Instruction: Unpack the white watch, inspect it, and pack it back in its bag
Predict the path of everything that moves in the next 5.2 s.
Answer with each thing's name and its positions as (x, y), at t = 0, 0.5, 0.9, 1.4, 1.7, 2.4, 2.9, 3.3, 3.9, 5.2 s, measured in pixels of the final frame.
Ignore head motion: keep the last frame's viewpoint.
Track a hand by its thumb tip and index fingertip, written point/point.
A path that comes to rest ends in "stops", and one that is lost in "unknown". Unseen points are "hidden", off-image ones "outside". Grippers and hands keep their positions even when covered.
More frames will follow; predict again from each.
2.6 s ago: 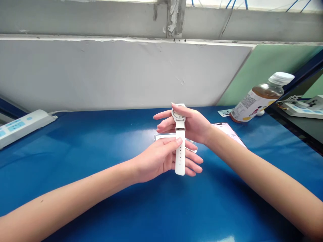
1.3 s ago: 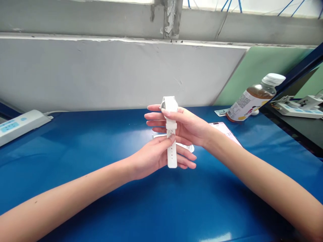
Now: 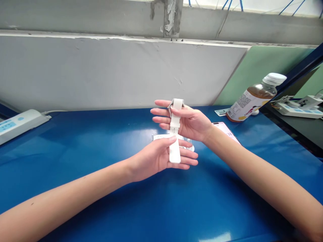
white wristwatch: (176, 112) (176, 106) (167, 114) (164, 118) (167, 116) (175, 121) (180, 132) (188, 139) (194, 139) (185, 141)
clear plastic bag with white card and tag: (164, 138) (164, 138) (164, 138) (164, 138) (164, 138) (164, 138) (164, 138) (181, 147) (172, 142) (171, 143)
left hand: (183, 140)/(194, 146) (184, 138)/(184, 120) (184, 137)/(183, 129) (182, 133)/(184, 137) (181, 130)/(185, 135) (182, 135)/(186, 143) (171, 139)/(177, 131) (181, 152)/(182, 128) (176, 153)/(176, 136) (176, 152)/(174, 137)
right hand: (170, 108)/(159, 103) (177, 95)/(171, 94) (165, 110)/(163, 110) (161, 112)/(159, 111) (164, 107)/(162, 110) (175, 90)/(158, 110) (190, 141)/(186, 121) (193, 144)/(189, 136) (200, 141)/(198, 137) (194, 144)/(189, 142)

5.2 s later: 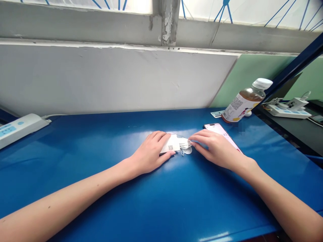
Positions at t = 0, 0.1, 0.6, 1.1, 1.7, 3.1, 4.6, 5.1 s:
right hand: (192, 145)/(187, 143) (193, 144)/(188, 145) (189, 150)/(181, 139) (184, 160)/(179, 149) (191, 146)/(185, 134) (189, 153)/(181, 147) (186, 154)/(178, 144) (185, 154)/(178, 143)

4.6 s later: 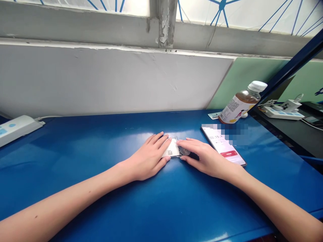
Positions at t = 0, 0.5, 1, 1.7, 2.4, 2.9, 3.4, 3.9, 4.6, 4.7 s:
white wristwatch: hidden hidden hidden hidden hidden hidden (185, 139) (178, 152) (175, 148) (174, 147)
clear plastic bag with white card and tag: (171, 148) (170, 148) (170, 149) (171, 148) (169, 148) (172, 152) (182, 140) (178, 159) (176, 155) (175, 154)
right hand: (183, 156)/(175, 146) (182, 157)/(175, 146) (183, 155)/(173, 146) (183, 157)/(174, 145) (184, 154)/(174, 146) (187, 148)/(177, 143) (197, 136)/(194, 137) (185, 141)/(180, 139) (182, 174)/(176, 139) (182, 176)/(176, 138)

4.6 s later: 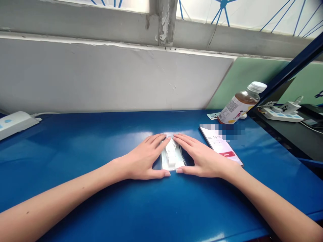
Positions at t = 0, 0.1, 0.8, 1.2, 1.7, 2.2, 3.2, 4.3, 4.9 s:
white wristwatch: (172, 147) (172, 146) (172, 143) (171, 139) (173, 147) (174, 148) (173, 147) hidden hidden
clear plastic bag with white card and tag: (173, 155) (172, 153) (173, 151) (169, 144) (168, 149) (168, 150) (170, 150) stops
left hand: (170, 175)/(172, 140) (170, 176)/(172, 140) (169, 168)/(169, 137) (163, 151)/(169, 137) (166, 160)/(171, 141) (166, 160)/(173, 142) (167, 157)/(170, 145) (166, 164)/(169, 141) (165, 167)/(168, 142)
right hand: (178, 174)/(173, 138) (179, 175)/(174, 137) (179, 171)/(175, 135) (181, 149)/(177, 140) (180, 154)/(175, 135) (179, 155)/(178, 135) (182, 162)/(174, 144) (184, 142)/(180, 138) (185, 161)/(179, 136)

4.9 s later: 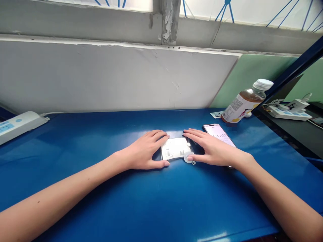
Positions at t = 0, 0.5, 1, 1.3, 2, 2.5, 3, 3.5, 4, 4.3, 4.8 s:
left hand: (169, 165)/(172, 140) (168, 164)/(170, 142) (168, 160)/(168, 139) (164, 157)/(167, 138) (166, 159)/(165, 138) (167, 158)/(168, 137) (167, 157)/(168, 138) stops
right hand: (189, 159)/(182, 134) (189, 159)/(183, 134) (188, 159)/(182, 134) (187, 160)/(181, 134) (186, 158)/(181, 134) (183, 150)/(177, 138) (186, 147)/(176, 138) (188, 146)/(175, 140) (188, 147)/(179, 142) stops

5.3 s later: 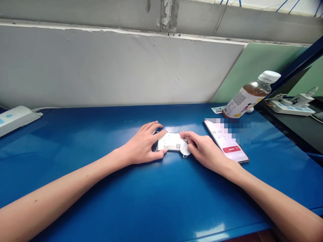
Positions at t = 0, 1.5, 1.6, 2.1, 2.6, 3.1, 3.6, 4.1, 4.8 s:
right hand: (188, 143)/(180, 138) (185, 142)/(179, 135) (185, 142)/(178, 134) (183, 147)/(178, 141) (181, 147)/(175, 142) (182, 147)/(175, 142) (182, 147)/(176, 141) (183, 146)/(177, 141) (185, 145)/(180, 140)

